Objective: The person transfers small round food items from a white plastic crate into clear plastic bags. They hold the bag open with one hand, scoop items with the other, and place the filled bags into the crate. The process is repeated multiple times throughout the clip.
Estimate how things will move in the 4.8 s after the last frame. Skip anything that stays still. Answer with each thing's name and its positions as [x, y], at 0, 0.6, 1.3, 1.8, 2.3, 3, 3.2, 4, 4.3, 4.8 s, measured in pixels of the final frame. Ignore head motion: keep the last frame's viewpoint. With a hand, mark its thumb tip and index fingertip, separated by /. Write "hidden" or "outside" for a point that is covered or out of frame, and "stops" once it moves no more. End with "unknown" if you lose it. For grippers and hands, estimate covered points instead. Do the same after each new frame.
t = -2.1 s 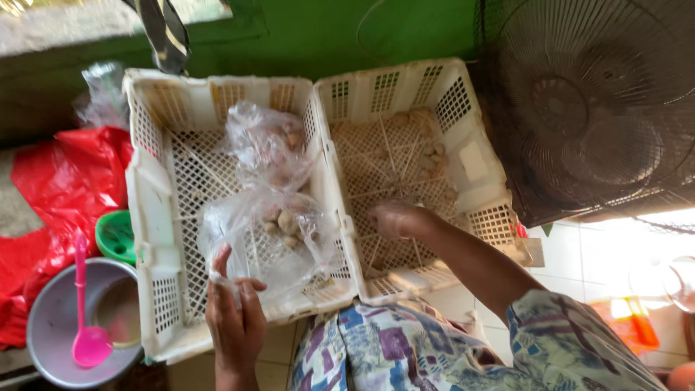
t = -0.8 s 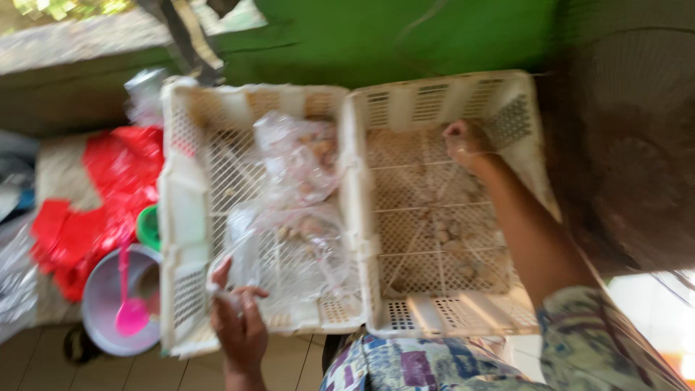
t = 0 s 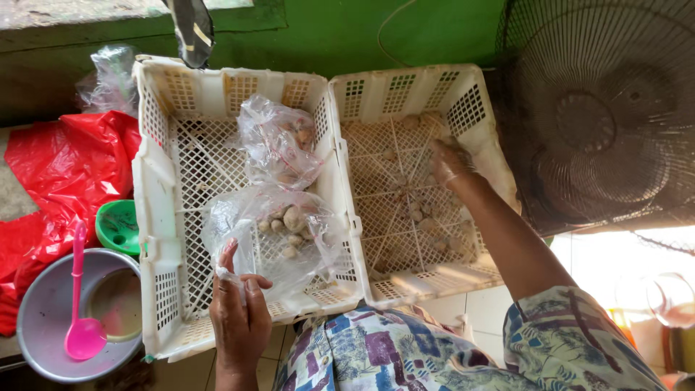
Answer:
small round meatball: hidden hidden hidden hidden hidden hidden hidden [391, 153] [375, 179] hidden
left hand: [246, 282]/[215, 264] [248, 280]/[218, 262] [251, 285]/[224, 269] [249, 282]/[225, 269] [248, 284]/[221, 267] [254, 280]/[229, 267] [251, 285]/[222, 270] [245, 280]/[222, 245] [246, 275]/[217, 248] [246, 281]/[218, 266]
right hand: [420, 147]/[421, 138] [411, 192]/[408, 183] [311, 270]/[295, 252] [449, 199]/[449, 196] [430, 218]/[432, 211] [319, 251]/[314, 246] [311, 230]/[300, 210] [379, 149]/[383, 136] [372, 176]/[367, 175] [380, 161]/[374, 149]

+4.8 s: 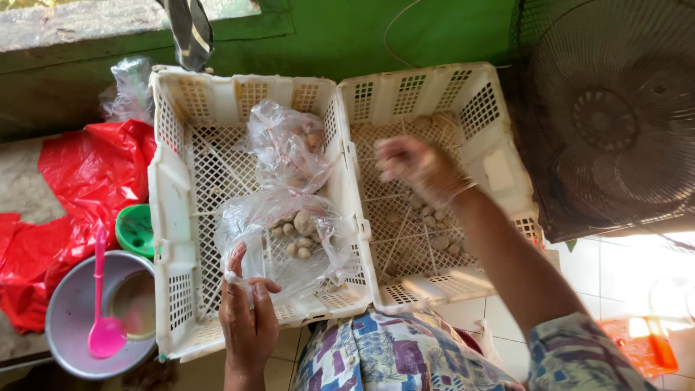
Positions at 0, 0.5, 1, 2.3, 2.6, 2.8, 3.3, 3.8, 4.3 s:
left hand: [254, 285]/[223, 271] [257, 284]/[230, 259] [249, 285]/[232, 256] [252, 285]/[223, 259] [254, 289]/[230, 273] [255, 286]/[232, 273] [255, 287]/[229, 276] [254, 288]/[226, 268] [252, 290]/[228, 276]
right hand: [389, 164]/[383, 152] [433, 205]/[434, 199] [386, 234]/[374, 217] [439, 178]/[440, 185] [465, 241]/[458, 234] [450, 247]/[450, 237] [460, 255]/[453, 215] [475, 193]/[472, 199] [479, 216]/[474, 208]

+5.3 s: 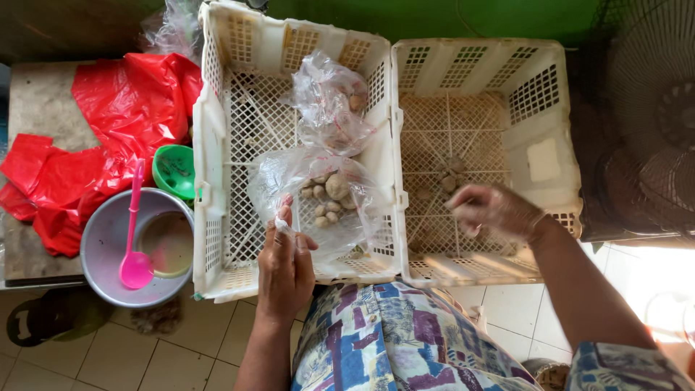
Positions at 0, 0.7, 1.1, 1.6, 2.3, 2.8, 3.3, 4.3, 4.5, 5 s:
left hand: [296, 241]/[278, 229] [299, 240]/[278, 222] [298, 237]/[278, 213] [293, 246]/[272, 228] [295, 244]/[277, 215] [295, 246]/[281, 230] [294, 238]/[279, 206] [294, 242]/[275, 225] [295, 241]/[283, 223] [298, 237]/[276, 213]
right hand: [458, 212]/[452, 213] [473, 177]/[469, 182] [398, 235]/[404, 229] [508, 187]/[508, 175] [487, 209]/[494, 203] [449, 161]/[448, 150] [446, 190]/[441, 193] [487, 171]/[490, 156] [483, 214]/[486, 207] [465, 234]/[467, 228]

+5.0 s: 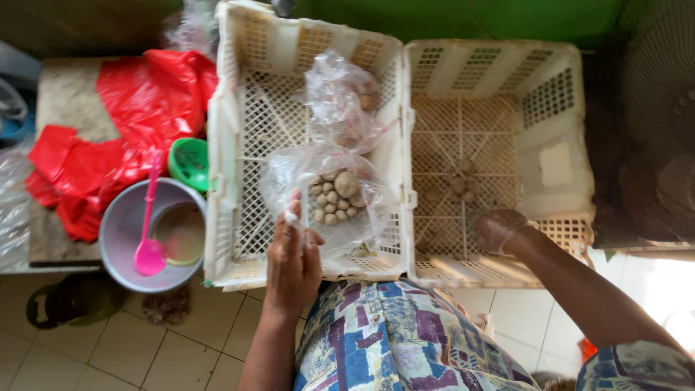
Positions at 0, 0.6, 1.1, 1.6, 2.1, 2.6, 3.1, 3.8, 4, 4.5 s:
left hand: [307, 231]/[287, 206] [301, 238]/[282, 212] [296, 231]/[283, 196] [303, 226]/[286, 190] [306, 233]/[292, 219] [314, 233]/[308, 198] [320, 239]/[322, 198] [312, 223]/[297, 186] [314, 222]/[293, 192] [349, 217]/[341, 193]
right hand: [474, 237]/[476, 231] [486, 151]/[484, 137] [477, 227]/[474, 218] [452, 200]/[451, 196] [480, 196]/[478, 180] [500, 237]/[495, 233] [486, 211]/[489, 216] [467, 226]/[467, 210] [459, 206]/[456, 193] [383, 203]/[378, 188]

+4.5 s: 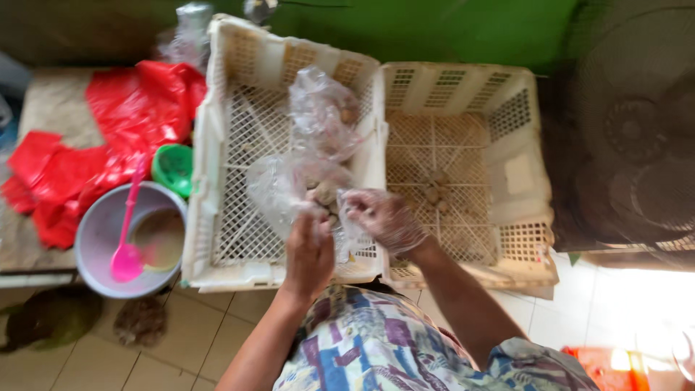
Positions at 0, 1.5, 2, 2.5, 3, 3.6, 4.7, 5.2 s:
left hand: [324, 223]/[316, 199] [297, 233]/[273, 204] [294, 229]/[265, 200] [303, 228]/[279, 200] [300, 230]/[274, 200] [299, 227]/[272, 201] [294, 230]/[269, 199] [297, 226]/[273, 200]
right hand: [358, 210]/[354, 196] [448, 162]/[447, 156] [422, 197]/[423, 193] [339, 206]/[332, 183] [432, 157]/[432, 153] [438, 192]/[434, 189] [410, 217]/[393, 200] [346, 231]/[338, 197]

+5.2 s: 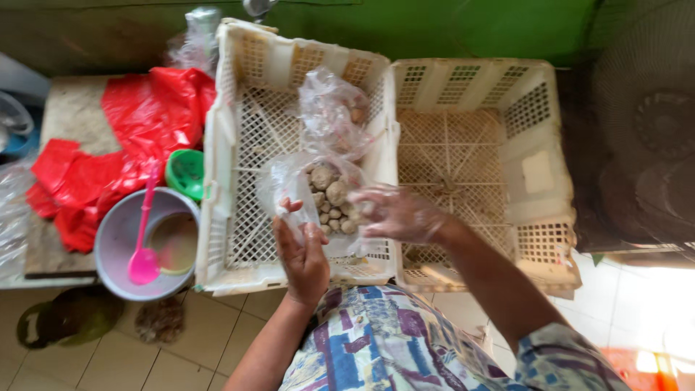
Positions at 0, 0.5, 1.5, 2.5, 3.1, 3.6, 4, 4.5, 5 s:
clear plastic bag of meatballs: [321, 200] [323, 202] [325, 206] [307, 192] [317, 196] [321, 198] [317, 197] [302, 237] [286, 211]
left hand: [311, 227]/[286, 202] [309, 231]/[282, 203] [296, 239]/[262, 213] [323, 211]/[306, 181] [317, 218]/[290, 190] [307, 228]/[292, 207] [274, 205]/[282, 191] [270, 270]/[276, 255] [218, 207]/[223, 179]
right hand: [359, 232]/[351, 198] [436, 200]/[426, 179] [458, 235]/[450, 216] outside [426, 93]/[428, 86] [438, 227]/[435, 202] [351, 245]/[340, 216] [382, 271]/[371, 263] [343, 201]/[347, 179]

